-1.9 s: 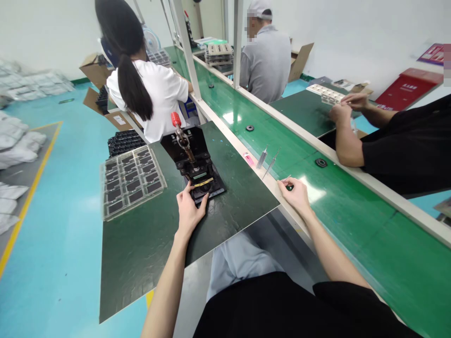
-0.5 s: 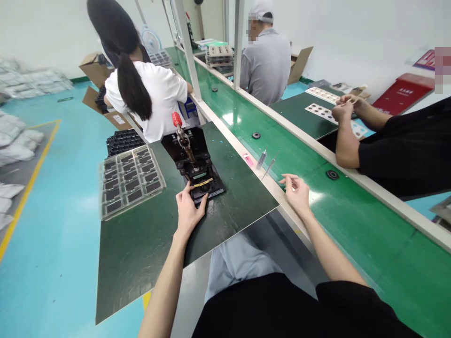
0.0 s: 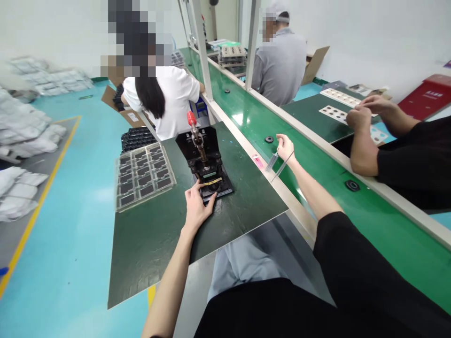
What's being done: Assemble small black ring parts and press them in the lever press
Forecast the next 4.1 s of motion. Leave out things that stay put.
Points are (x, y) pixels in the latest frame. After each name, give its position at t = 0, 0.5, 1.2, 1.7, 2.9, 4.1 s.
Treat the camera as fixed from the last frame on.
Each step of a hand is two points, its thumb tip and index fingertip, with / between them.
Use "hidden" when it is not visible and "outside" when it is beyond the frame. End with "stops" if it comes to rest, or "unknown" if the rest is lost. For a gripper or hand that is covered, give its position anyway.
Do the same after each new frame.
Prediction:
black plastic ring part: (268, 140) (276, 156) (229, 229) (210, 224) (211, 227) (215, 223)
thin white stick: (283, 143) (298, 156) (254, 224) hidden hidden hidden
left hand: (214, 194)/(203, 186) (215, 195)/(206, 187) (233, 221)/(237, 219) (231, 215)/(226, 204) (236, 223)/(225, 208) (234, 221)/(226, 209)
right hand: (276, 138)/(273, 137) (289, 155)/(286, 155) (242, 229)/(240, 212) (221, 179)/(221, 182) (215, 180)/(219, 182) (218, 176)/(225, 181)

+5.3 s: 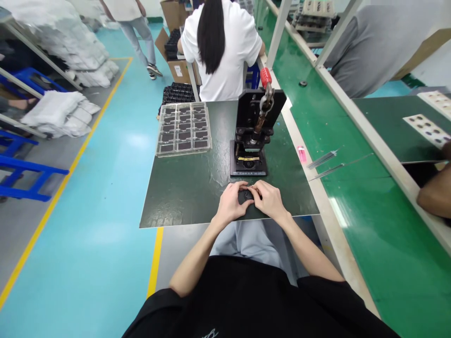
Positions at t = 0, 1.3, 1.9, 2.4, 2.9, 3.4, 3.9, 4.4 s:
right hand: (251, 187)/(252, 194) (252, 185)/(250, 189) (249, 187)/(252, 196) (266, 180)/(267, 172) (257, 183)/(254, 182) (251, 185)/(249, 189) (253, 186)/(250, 191) (250, 189)/(249, 195)

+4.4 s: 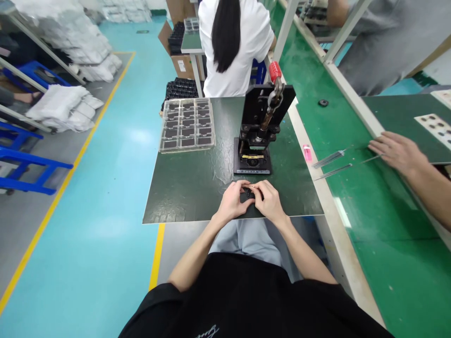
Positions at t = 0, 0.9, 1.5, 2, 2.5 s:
black plastic ring part: (248, 195) (250, 178) (253, 161) stops
red-handled press lever: (276, 71) (276, 71) (276, 71) (275, 60) (277, 119)
left hand: (250, 200)/(249, 186) (254, 184)/(248, 169) (250, 159)/(239, 146) (282, 26)/(272, 57) (278, 123)/(276, 118)
right hand: (253, 187)/(251, 194) (290, 179)/(282, 182) (287, 178)/(278, 180) (287, 181)/(283, 183) (282, 183)/(276, 185)

